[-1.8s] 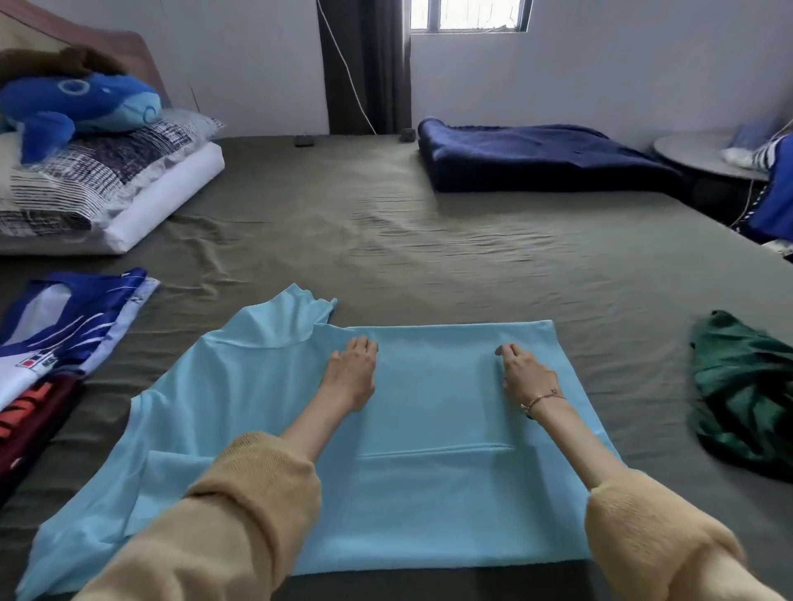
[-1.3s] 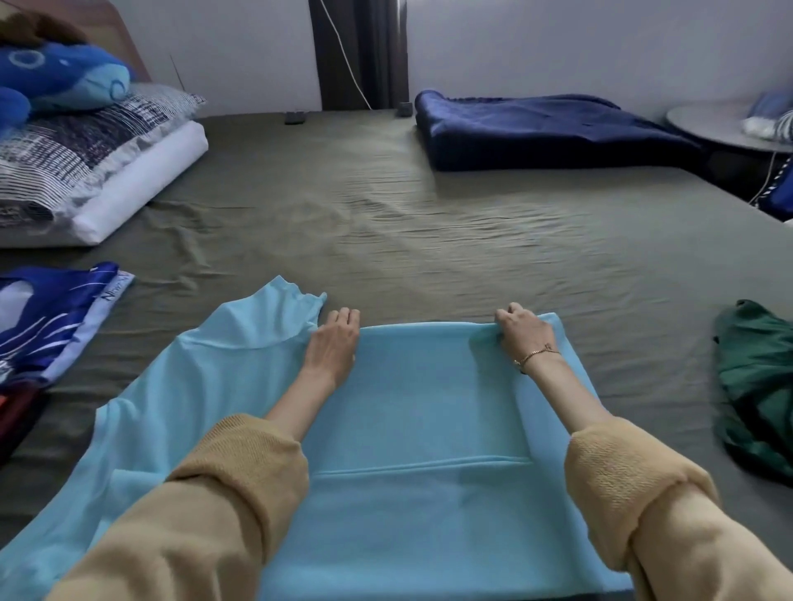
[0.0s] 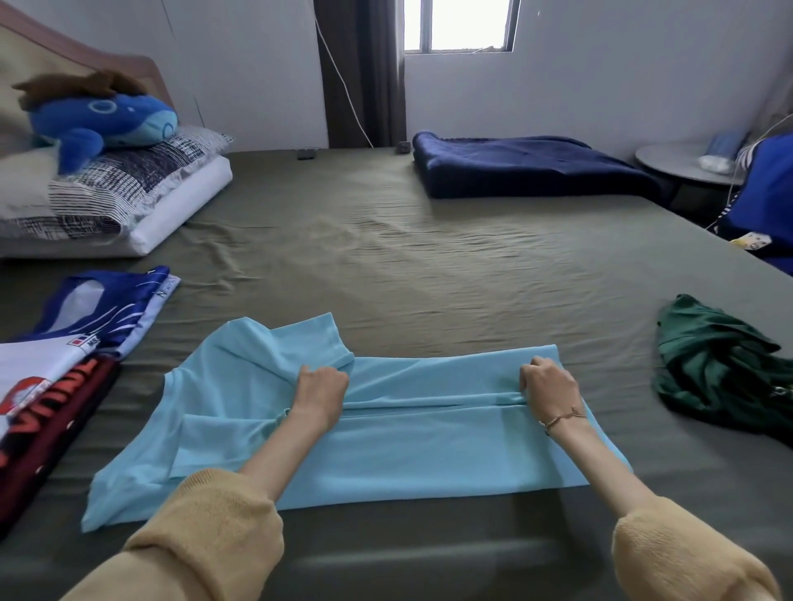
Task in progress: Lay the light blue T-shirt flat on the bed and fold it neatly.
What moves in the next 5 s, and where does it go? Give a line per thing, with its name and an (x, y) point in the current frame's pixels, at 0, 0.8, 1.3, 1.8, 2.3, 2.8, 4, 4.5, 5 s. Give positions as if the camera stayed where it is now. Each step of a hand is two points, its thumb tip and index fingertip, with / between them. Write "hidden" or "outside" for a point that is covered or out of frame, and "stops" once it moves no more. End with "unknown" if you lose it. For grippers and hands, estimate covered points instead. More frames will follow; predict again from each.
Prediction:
light blue T-shirt: (365, 427) (358, 429) (354, 427) (361, 431) (364, 429) (366, 432) (359, 419) (340, 415) (358, 425)
left hand: (328, 383)/(339, 380) (418, 403)/(419, 380) (428, 389)/(426, 390) (399, 382)/(397, 354) (376, 356)/(375, 354) (378, 351)/(371, 342) (213, 392)/(226, 377) (177, 365)/(208, 373) (195, 377)/(199, 365)
right hand: (539, 377)/(526, 377) (510, 391)/(506, 374) (516, 403)/(518, 394) (483, 384)/(493, 355) (509, 357)/(509, 352) (499, 351)/(507, 339) (290, 341)/(325, 321) (209, 377)/(217, 378) (236, 437)/(240, 413)

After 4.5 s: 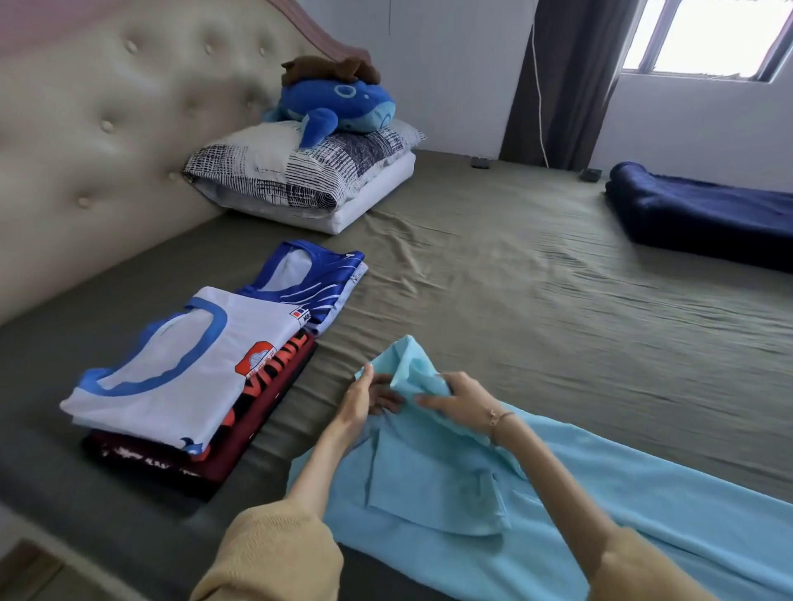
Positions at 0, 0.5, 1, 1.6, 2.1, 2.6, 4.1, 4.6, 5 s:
light blue T-shirt: (539, 496) (561, 518) (543, 518) (556, 516) (553, 517) (548, 517) (548, 517) (545, 514) (483, 490)
left hand: (370, 364)/(396, 384) (384, 383)/(390, 372) (378, 380)/(373, 373) (408, 402)/(368, 390) (372, 429)/(350, 398) (454, 461)/(456, 413) (642, 516)/(634, 464) (618, 503)/(624, 481) (419, 439)/(437, 443)
right hand: (413, 397)/(418, 400) (429, 478)/(433, 449) (423, 398)/(443, 382) (488, 468)/(492, 447) (549, 523)/(514, 487) (606, 516)/(620, 455) outside (792, 523)/outside (505, 436)/(502, 429)

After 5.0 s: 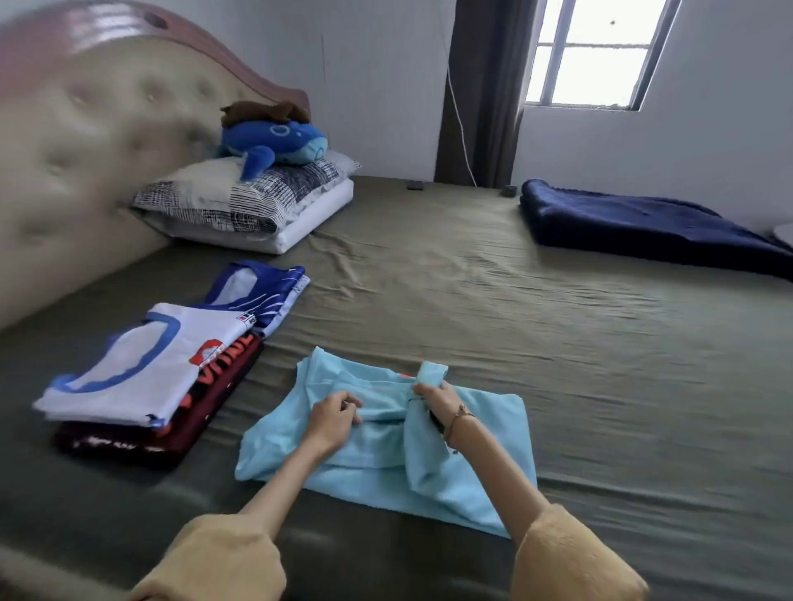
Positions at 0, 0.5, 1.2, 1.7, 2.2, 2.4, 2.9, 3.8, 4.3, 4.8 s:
light blue T-shirt: (403, 440) (386, 429) (373, 439) (379, 438) (463, 459) (480, 465) (427, 460) (425, 456) (411, 414) (423, 328)
left hand: (347, 404)/(362, 406) (291, 372)/(306, 401) (340, 390)/(338, 371) (405, 424)/(397, 392) (507, 456)/(495, 416) (518, 464)/(513, 423) (394, 395)/(419, 419) (423, 401)/(400, 404) (398, 355)/(402, 353) (400, 351)/(402, 338)
right hand: (412, 392)/(410, 388) (298, 397)/(307, 381) (429, 405)/(438, 387) (463, 415)/(477, 426) (573, 438)/(570, 454) (590, 440)/(588, 459) (436, 393)/(446, 390) (455, 410)/(474, 411) (427, 359)/(433, 361) (440, 354)/(439, 334)

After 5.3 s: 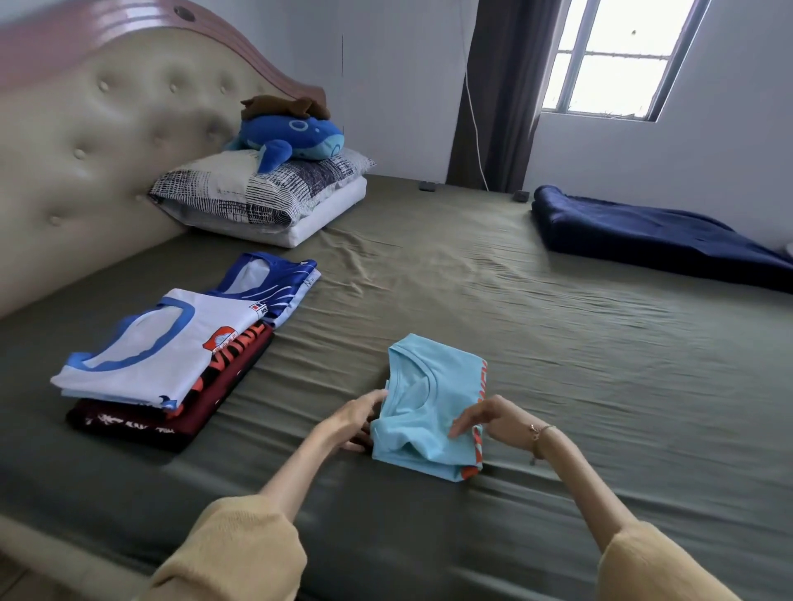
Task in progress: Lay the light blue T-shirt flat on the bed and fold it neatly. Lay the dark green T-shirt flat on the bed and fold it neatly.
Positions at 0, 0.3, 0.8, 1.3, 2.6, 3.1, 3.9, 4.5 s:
light blue T-shirt: (430, 409) (429, 408) (436, 418) (432, 416) (329, 251) (258, 265) (261, 273) (261, 273)
left hand: (387, 394)/(383, 417) (417, 406)/(384, 393) (419, 340)/(399, 345) (405, 336)/(382, 355) (295, 258)/(298, 256) (229, 265)/(234, 282) (241, 265)/(226, 249) (371, 327)/(366, 313)
right hand: (497, 433)/(452, 436) (461, 380)/(446, 370) (460, 355)/(493, 359) (459, 375)/(466, 384) (362, 230)/(357, 230) (292, 248)/(285, 249) (317, 272)/(326, 269) (422, 343)/(420, 333)

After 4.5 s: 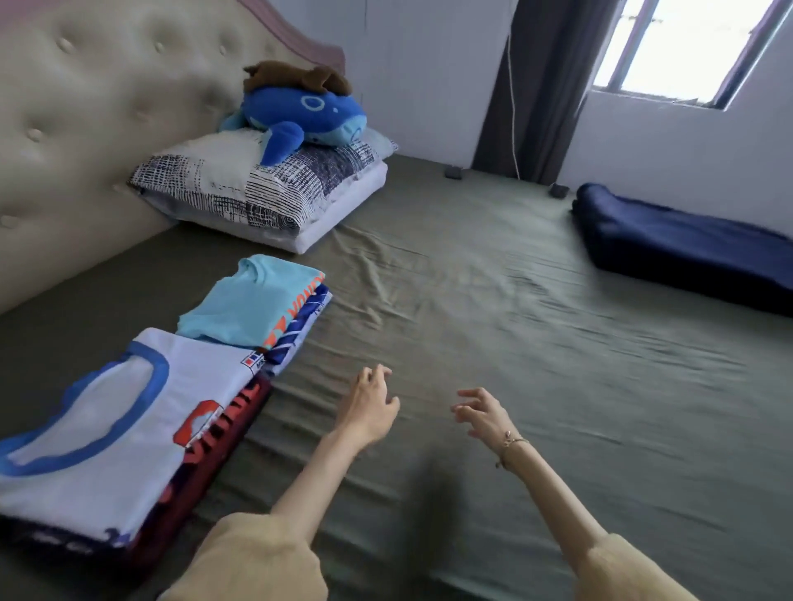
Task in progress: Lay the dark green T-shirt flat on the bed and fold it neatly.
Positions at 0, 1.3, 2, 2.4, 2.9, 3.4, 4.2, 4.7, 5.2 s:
dark green T-shirt: hidden outside outside (726, 588) (730, 590) (610, 534) (587, 531) (646, 472) (623, 503)
left hand: (395, 392)/(388, 370) outside (707, 534)/(704, 560) (686, 567)/(667, 525) (629, 512)/(638, 517) (481, 506)/(440, 445) (525, 404)/(506, 388) (482, 294)/(508, 314) (532, 434)/(533, 374)
right hand: (457, 411)/(454, 396) outside outside outside (721, 596)/(746, 531) (710, 583)/(714, 562) (732, 542)/(733, 527) outside outside

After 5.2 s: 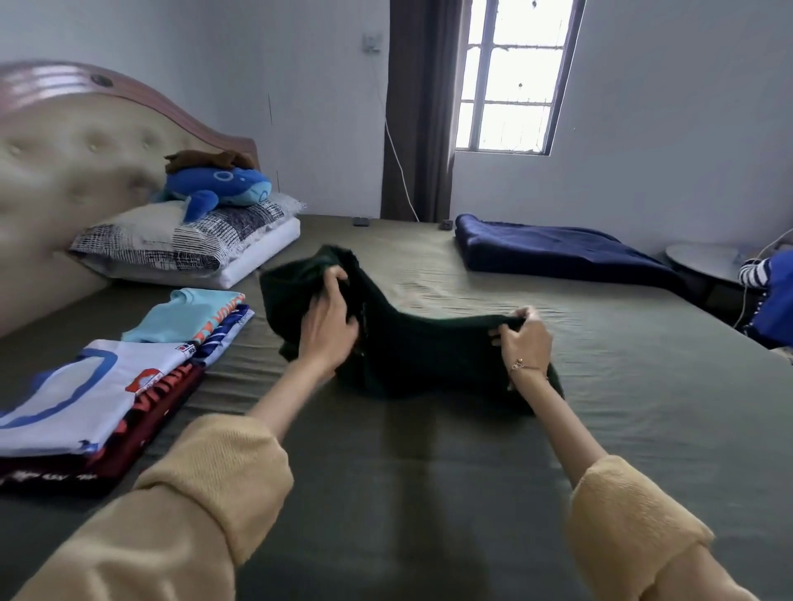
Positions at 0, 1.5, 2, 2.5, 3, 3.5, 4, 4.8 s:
dark green T-shirt: (409, 347) (412, 394) (425, 402) (417, 405) (413, 428) (413, 415) (416, 421) (404, 416)
left hand: (351, 317)/(342, 281) (371, 424)/(380, 388) (373, 387)/(366, 400) (355, 353)/(353, 349) (328, 468)/(312, 445) (321, 368)/(298, 363) (295, 376)/(271, 376) (317, 352)/(319, 348)
right hand: (501, 326)/(505, 319) (470, 414)/(462, 396) (472, 414)/(483, 415) (501, 385)/(496, 373) (500, 432)/(481, 425) (519, 391)/(512, 376) (547, 399)/(550, 397) (482, 361)/(484, 359)

